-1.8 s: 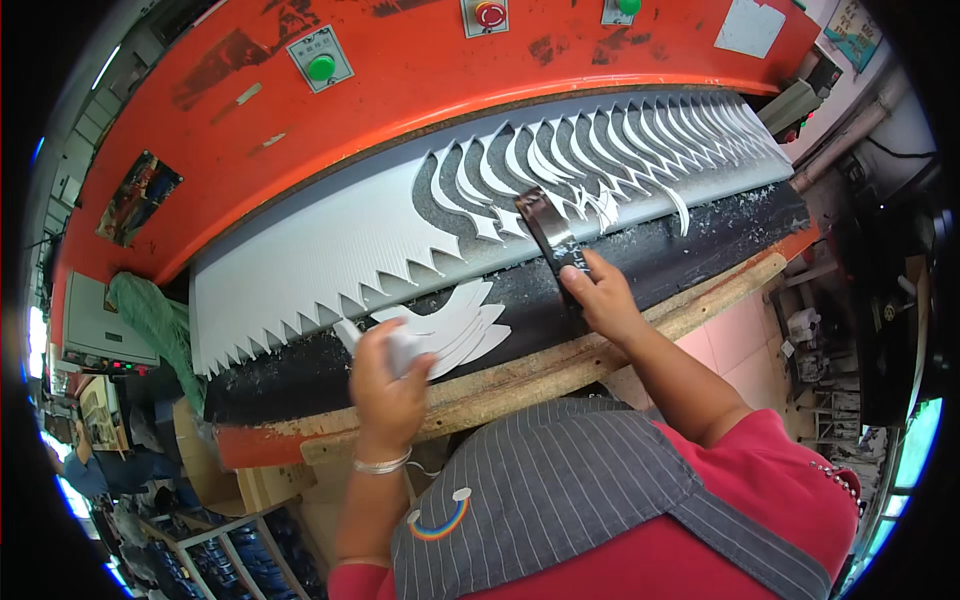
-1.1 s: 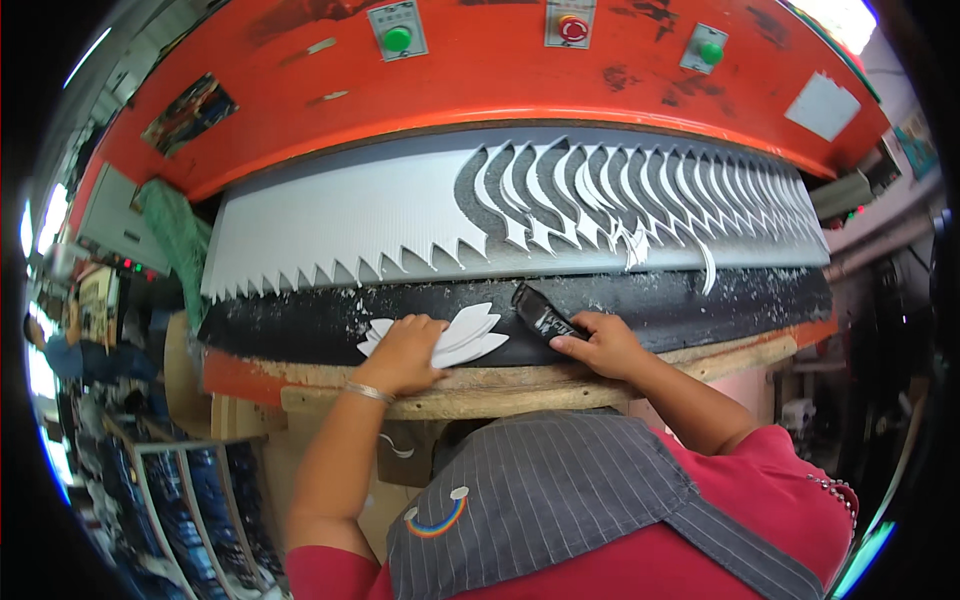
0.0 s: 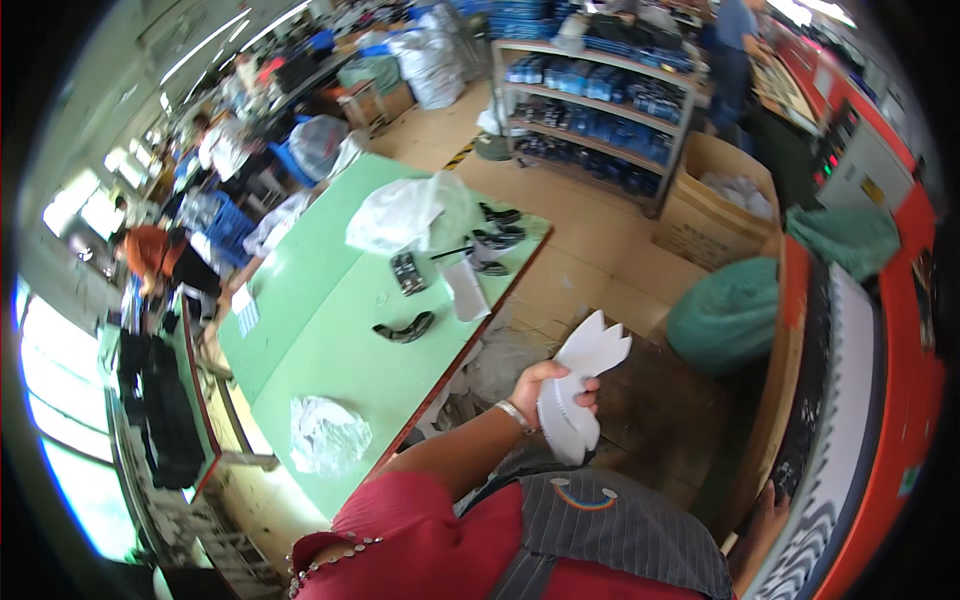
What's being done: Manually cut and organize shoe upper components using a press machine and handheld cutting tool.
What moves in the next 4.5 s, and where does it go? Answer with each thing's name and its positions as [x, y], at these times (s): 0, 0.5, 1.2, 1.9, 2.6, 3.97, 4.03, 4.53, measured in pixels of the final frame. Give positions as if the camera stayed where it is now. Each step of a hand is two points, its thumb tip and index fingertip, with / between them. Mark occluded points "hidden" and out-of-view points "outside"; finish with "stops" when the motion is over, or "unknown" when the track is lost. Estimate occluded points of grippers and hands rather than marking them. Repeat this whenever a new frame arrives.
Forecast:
stack of white curved cut pieces: [578, 382] [414, 384] [410, 428] [414, 396] [397, 458] [466, 402] [467, 404] [467, 449]
black curved cutting die: [783, 477] [566, 344] [485, 253] stops
clear plastic bag: hidden hidden hidden hidden hidden [505, 386] [503, 391] [492, 425]
left hand: [562, 372]/[601, 364] [391, 378]/[427, 365] [391, 438]/[406, 424] [413, 401]/[426, 391] [396, 469]/[406, 466] [485, 404]/[484, 412] [487, 407]/[486, 414] [489, 458]/[487, 455]
right hand: [769, 485]/[769, 487] [567, 348]/[571, 358] [491, 269]/[497, 253] [427, 373]/[435, 387] [408, 466]/[411, 462] [498, 412]/[496, 409] [498, 421]/[494, 420] [489, 450]/[489, 444]

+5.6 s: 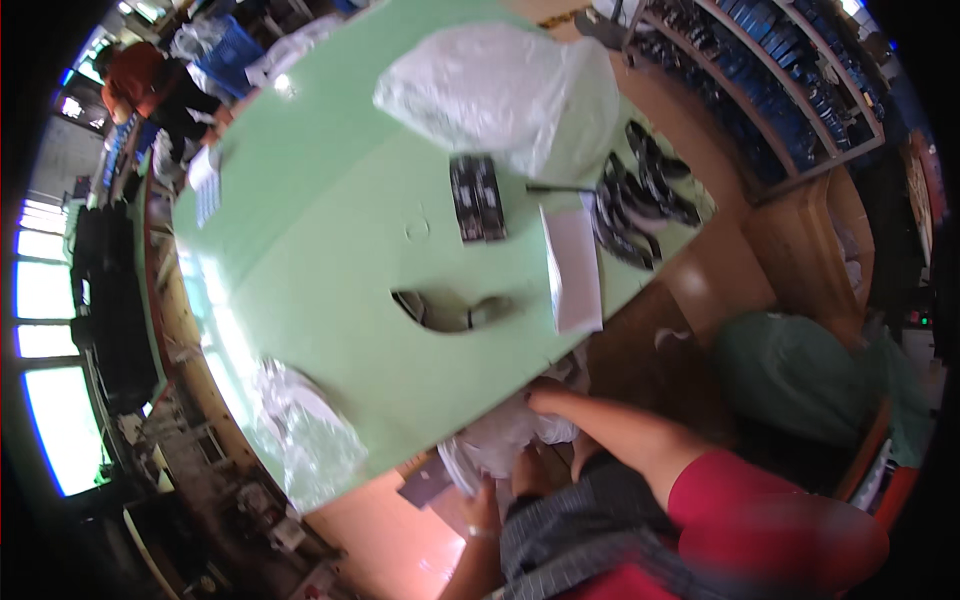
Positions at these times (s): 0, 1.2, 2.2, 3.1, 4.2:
stack of white curved cut pieces: [459, 466] [406, 465] [294, 569] [414, 558] [509, 538]
clear plastic bag: [507, 430] [501, 470] [388, 555] [371, 548] [504, 558]
left hand: [491, 476]/[479, 468] [439, 481]/[446, 468] [361, 586]/[347, 581] [464, 595]/[433, 567] [494, 560]/[495, 561]
right hand: [526, 397]/[523, 383] [472, 440]/[462, 446] [394, 541]/[424, 510] [396, 516]/[394, 504] [501, 543]/[486, 506]

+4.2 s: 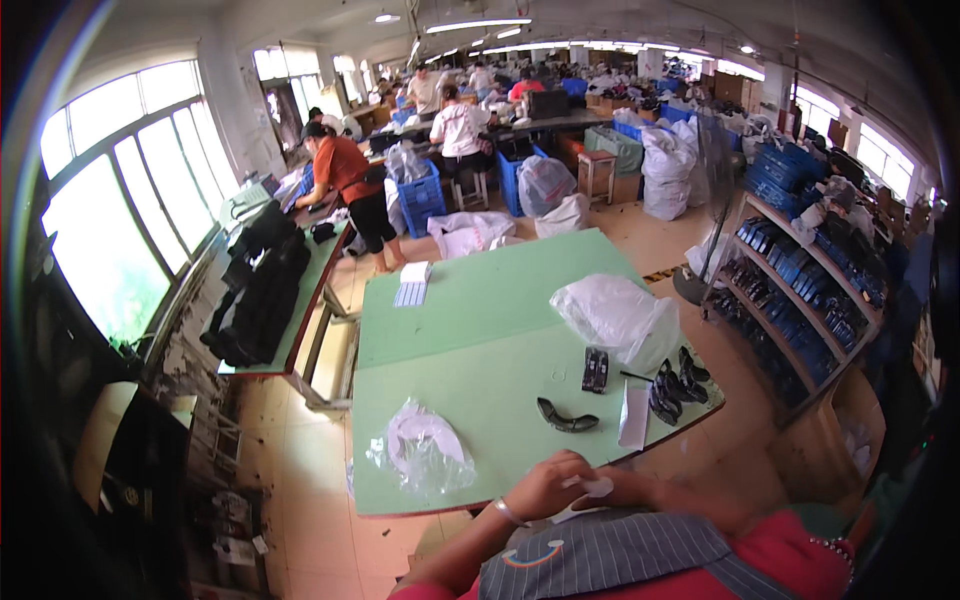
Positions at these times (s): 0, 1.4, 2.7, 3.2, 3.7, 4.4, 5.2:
clear plastic bag: [578, 510] [549, 494] [550, 503] [531, 414] [531, 444] [587, 493] [553, 508]
small clear bag of white pieces: [425, 447] [512, 456] hidden hidden hidden hidden hidden
left hand: [582, 488]/[589, 476] [543, 488]/[535, 449] [542, 487]/[540, 493] [493, 384]/[512, 395] [484, 366]/[492, 370] [576, 465]/[572, 460] [531, 492]/[533, 489]
right hand: [575, 508]/[570, 491] [543, 485]/[536, 468] [584, 508]/[591, 489] [573, 433]/[568, 423] [596, 403]/[596, 393] [582, 458]/[580, 450] [539, 473]/[530, 466]

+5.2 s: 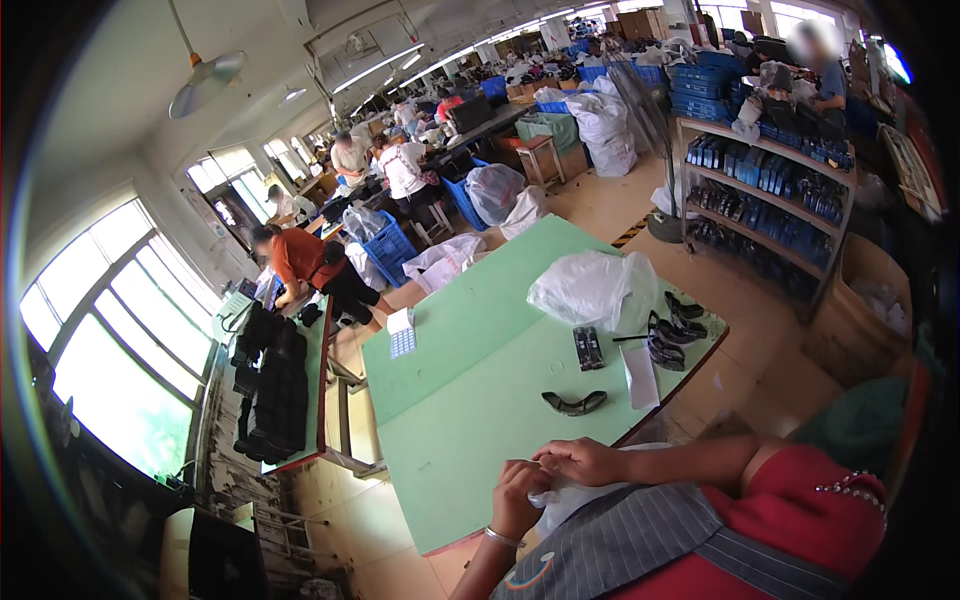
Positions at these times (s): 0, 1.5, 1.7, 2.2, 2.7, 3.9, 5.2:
clear plastic bag: [578, 492] [519, 467] [506, 443] [509, 437] [509, 437] [509, 437] [535, 476]
sheet of blue-bordered labels: [641, 375] [641, 375] [640, 374] [597, 396] [572, 425] [643, 406] [624, 368]
left hand: [546, 484]/[545, 481] [498, 459]/[492, 449] [528, 475]/[518, 460] [560, 427]/[577, 426] [565, 440]/[566, 431] [554, 470]/[526, 443] [484, 479]/[501, 463]
right hand: [544, 465]/[538, 461] [614, 406]/[632, 400] [627, 412]/[645, 408] [640, 423]/[628, 429] [587, 426]/[582, 421] [660, 384]/[660, 403] [565, 390]/[533, 415]

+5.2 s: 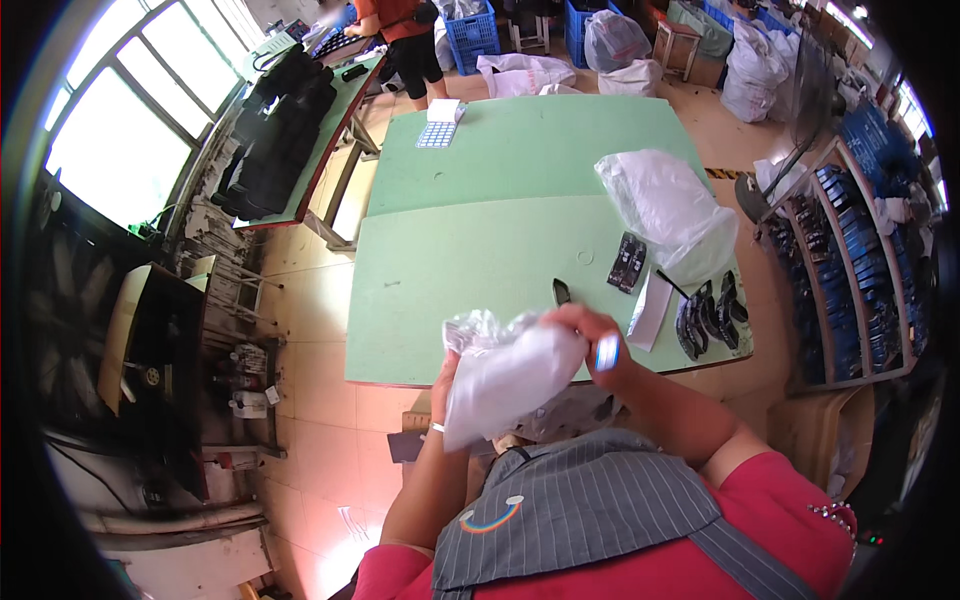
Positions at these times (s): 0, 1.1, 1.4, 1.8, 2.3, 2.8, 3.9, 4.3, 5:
clear plastic bag: [502, 375] [436, 344] [422, 337] [363, 420] [311, 308] hidden hidden hidden hidden
black cutting die with white writing: [621, 261] [621, 261] [621, 261] [621, 261] [621, 261] [621, 261] [615, 257] [519, 342] [562, 283]
black cutting die with white writing: [634, 265] [634, 265] [634, 265] [634, 265] [634, 265] [634, 265] [625, 263] [528, 339] [576, 290]
left hand: [450, 349]/[477, 338] [364, 336]/[414, 299] [347, 350]/[381, 312] [301, 410]/[316, 391] [292, 297]/[301, 291] [497, 444]/[516, 442] [697, 278]/[765, 297] [718, 291]/[783, 299] [683, 299]/[751, 335]
right hand: [604, 335]/[547, 325] [488, 462]/[477, 420] [449, 465]/[420, 412] [568, 426]/[569, 400] [594, 458]/[593, 446] [605, 457]/[607, 458] [604, 257]/[624, 243] [520, 372]/[518, 334] [545, 301]/[577, 286]

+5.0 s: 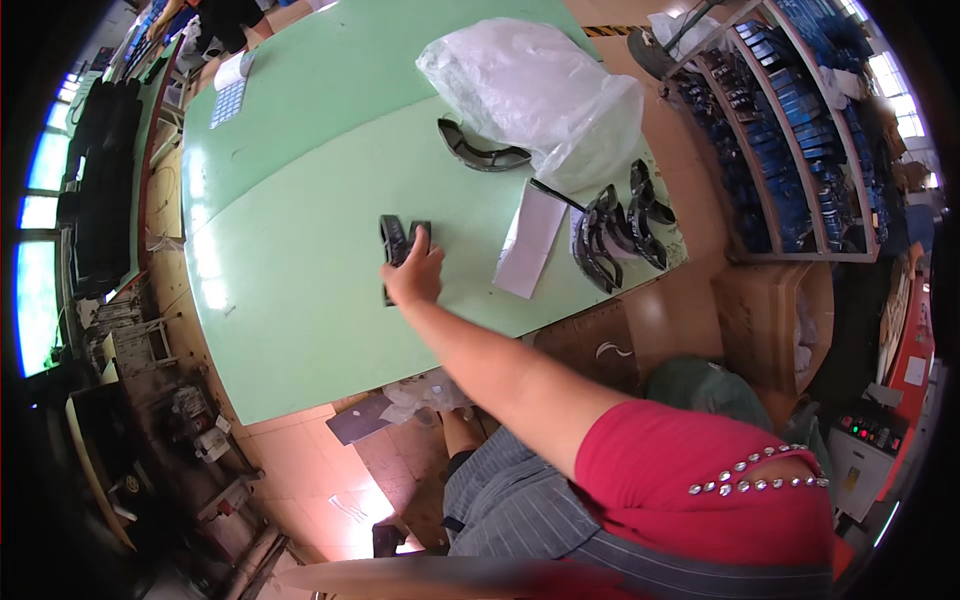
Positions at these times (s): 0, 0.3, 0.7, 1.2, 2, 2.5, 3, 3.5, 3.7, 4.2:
sheet of blue-bordered labels: [530, 240] [530, 240] [530, 240] [530, 240] [480, 263] [491, 284] [491, 284] hidden hidden hidden
black cutting die with white writing: [393, 249] [390, 256] [384, 263] [384, 263] [376, 257] [341, 340] [514, 541] outside outside outside
black cutting die with white writing: [420, 243] [417, 255] [404, 280] [404, 280] [404, 280] [404, 280] [404, 280] hidden hidden hidden
right hand: [390, 268]/[425, 231] [373, 278]/[423, 244] [543, 337]/[546, 302] [540, 301]/[557, 271] [487, 307]/[480, 306] [490, 343]/[499, 340] [462, 500]/[463, 498] [358, 543]/[354, 538] [327, 542]/[325, 535] outside

